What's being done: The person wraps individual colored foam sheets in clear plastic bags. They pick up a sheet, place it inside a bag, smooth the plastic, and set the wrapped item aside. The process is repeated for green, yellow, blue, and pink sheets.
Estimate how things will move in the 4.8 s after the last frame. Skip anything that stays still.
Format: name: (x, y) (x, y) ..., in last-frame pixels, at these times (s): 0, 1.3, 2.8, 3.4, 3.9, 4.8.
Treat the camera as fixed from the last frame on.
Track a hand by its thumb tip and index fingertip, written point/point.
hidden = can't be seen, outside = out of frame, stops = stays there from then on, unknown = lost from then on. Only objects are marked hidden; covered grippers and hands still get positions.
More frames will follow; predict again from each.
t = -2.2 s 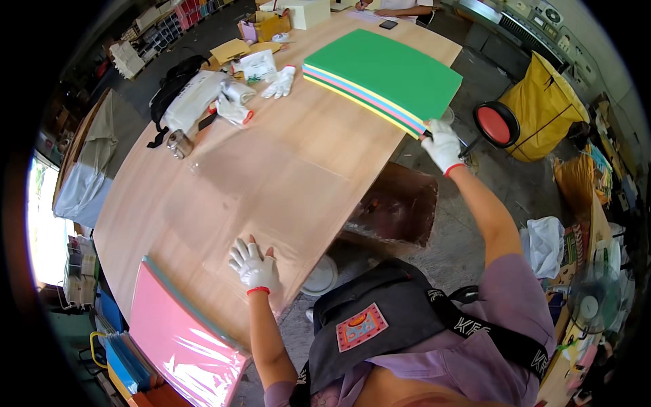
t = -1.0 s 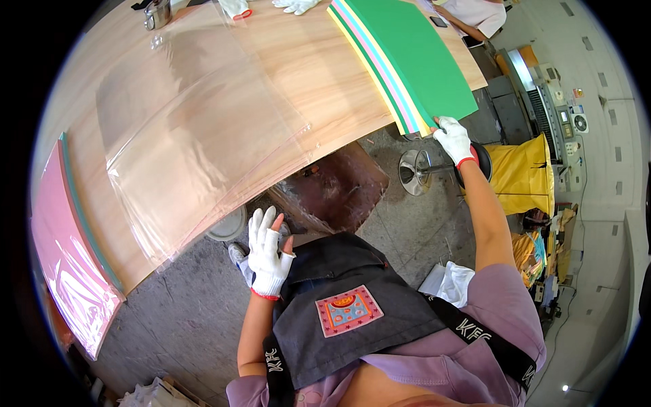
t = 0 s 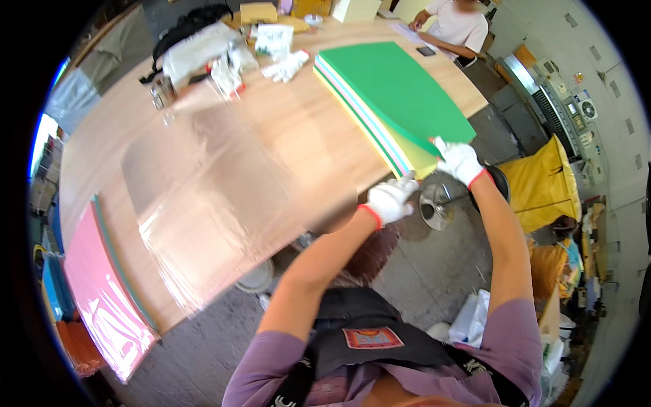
green foam sheets: (397, 90) (411, 175) (318, 271) (294, 290) (296, 283) (295, 239)
clear plastic bag: (209, 198) (209, 198) (209, 198) (199, 195) (203, 193) (177, 205)
left hand: (408, 206)/(414, 183) (363, 191)/(372, 194) (239, 286)/(238, 277) (197, 257)/(197, 252) (189, 267)/(186, 263) (194, 291)/(176, 286)
right hand: (439, 156)/(435, 138) (438, 276)/(425, 277) (375, 249)/(384, 232) (325, 260)/(327, 230) (321, 247)/(323, 231) (334, 204)/(339, 196)

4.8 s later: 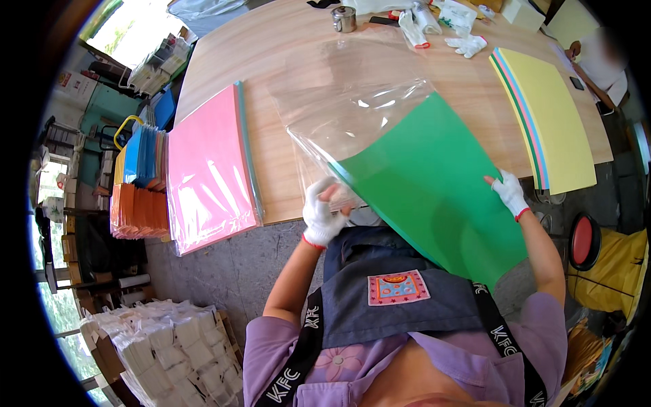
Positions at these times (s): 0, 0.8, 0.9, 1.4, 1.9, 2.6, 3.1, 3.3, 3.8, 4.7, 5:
green foam sheets: (437, 193) (410, 176) (396, 178) (380, 188) (381, 189) (378, 170) (363, 136) (366, 131) stops
clear plastic bag: (351, 114) (356, 85) (349, 89) (338, 102) (357, 126) (368, 150) (363, 138) stops
left hand: (340, 194)/(327, 181) (335, 161)/(341, 160) (321, 159)/(327, 159) (302, 180)/(309, 180) (304, 207)/(315, 206) (311, 237)/(319, 237) (312, 252)/(311, 246) (319, 237)/(321, 231) (318, 246)/(322, 249) stops
right hand: (486, 178)/(489, 174) (457, 136)/(460, 145) (447, 141)/(450, 150) (431, 118)/(428, 120) (451, 151)/(447, 151) (462, 182)/(458, 182) (459, 206)/(456, 211) (471, 182)/(466, 185) (432, 202)/(439, 194) (331, 252)/(334, 247) (595, 201)/(592, 205)

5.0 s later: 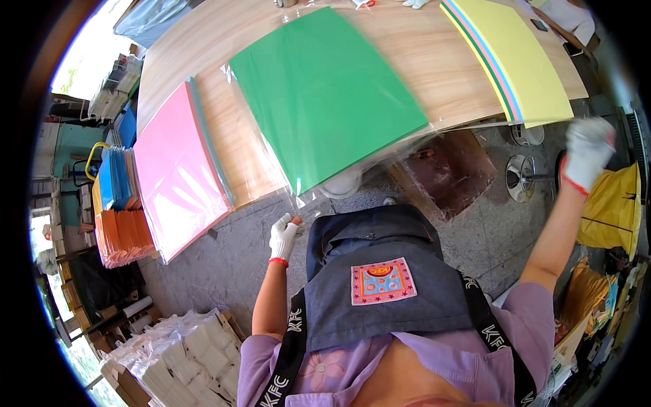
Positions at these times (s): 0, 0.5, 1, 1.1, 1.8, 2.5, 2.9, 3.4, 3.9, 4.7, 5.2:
green foam sheets: (321, 94) (327, 90) (326, 92) (326, 93) (321, 94) (322, 89) (323, 92) (326, 88) (311, 70) (165, 138) (165, 170)
clear plastic bag: (321, 98) (327, 94) (326, 95) (326, 96) (321, 94) (322, 89) (323, 92) (326, 88) (308, 71) (165, 138) (165, 170)
left hand: (297, 219)/(299, 221) (293, 206)/(302, 193) (297, 220)/(301, 209) (295, 215)/(295, 206) (280, 190)/(285, 194) (302, 167)/(284, 153) (276, 156)/(278, 159) (272, 135)/(275, 136) (274, 100)/(283, 99) (133, 196)/(141, 182) (151, 192)/(150, 189)
right hand: (574, 126)/(572, 131) (443, 136)/(438, 115) (430, 137)/(429, 134) (429, 135)/(430, 131) (417, 109)/(424, 110) (390, 140)/(394, 113) (408, 108)/(412, 97) (408, 101)/(411, 95) (415, 77)/(425, 79) (276, 119)/(279, 108) (208, 170)/(222, 156)

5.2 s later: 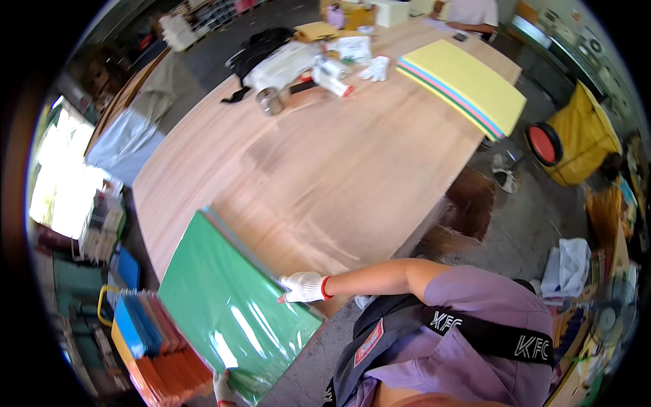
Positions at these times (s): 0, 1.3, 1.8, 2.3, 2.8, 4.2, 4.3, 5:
yellow foam sheets: (470, 81) (494, 91) (499, 132) (483, 142) (500, 145) (512, 177) (509, 179) (466, 203)
left hand: (208, 336)/(202, 333) (475, 125)/(477, 135) (495, 166)/(493, 166) (502, 168)/(503, 165) (517, 168)/(515, 168) (543, 201)/(532, 194) (544, 202)/(531, 195) (384, 221)/(378, 217)
right hand: (282, 297)/(284, 279) (517, 139)/(518, 150) (545, 171)/(543, 178) (518, 136)/(505, 139) (528, 130)/(529, 138) (519, 169)/(512, 164) (518, 172)/(510, 167) (495, 179)/(485, 168)

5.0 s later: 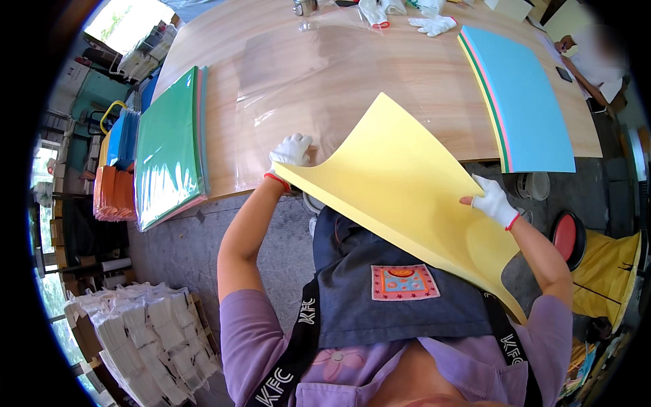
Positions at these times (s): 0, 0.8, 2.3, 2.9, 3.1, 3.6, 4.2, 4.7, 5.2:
yellow foam sheets: (412, 198) (400, 186) (361, 150) (329, 170) (329, 174) (328, 175) (308, 141) (293, 116) (295, 121)
clear plastic bag: (305, 102) (307, 103) (289, 82) (285, 98) (286, 104) (306, 130) (307, 137) (292, 117) (296, 125)
left hand: (309, 150)/(307, 142) (274, 153)/(276, 150) (282, 140)/(288, 137) (252, 170)/(259, 169) (250, 173)/(257, 172) (252, 210)/(268, 205) (255, 240)/(268, 239) (244, 217)/(251, 217) (255, 237)/(260, 239)
right hand: (461, 201)/(465, 183) (447, 164)/(446, 151) (406, 105)/(415, 111) (375, 90)/(374, 81) (366, 86)/(364, 87) (402, 136)/(399, 139) (413, 183)/(413, 186) (396, 156)/(396, 165) (347, 182)/(350, 170)

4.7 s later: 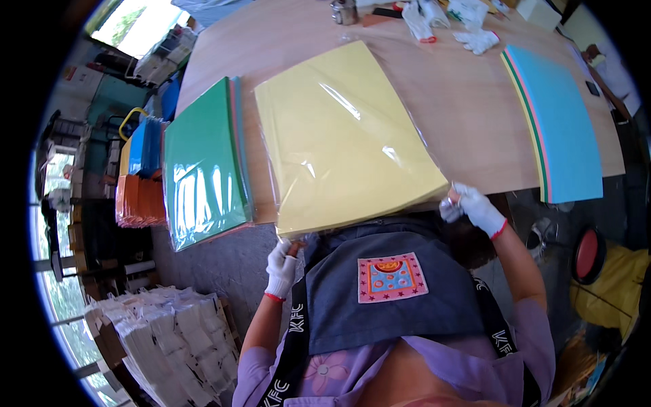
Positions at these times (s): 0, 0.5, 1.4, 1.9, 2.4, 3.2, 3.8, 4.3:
left hand: (296, 247)/(303, 246) (303, 262)/(307, 263) (303, 262)/(310, 263) (293, 264)/(292, 255) (305, 265)/(312, 257) (287, 246)/(292, 250) (286, 239)/(283, 231) (309, 234)/(285, 226)
right hand: (452, 192)/(451, 201) (404, 216)/(408, 204) (320, 268)/(321, 263) (554, 238)/(556, 236) (445, 210)/(430, 199) (437, 190)/(446, 195) (431, 186)/(440, 174) (410, 212)/(419, 185)

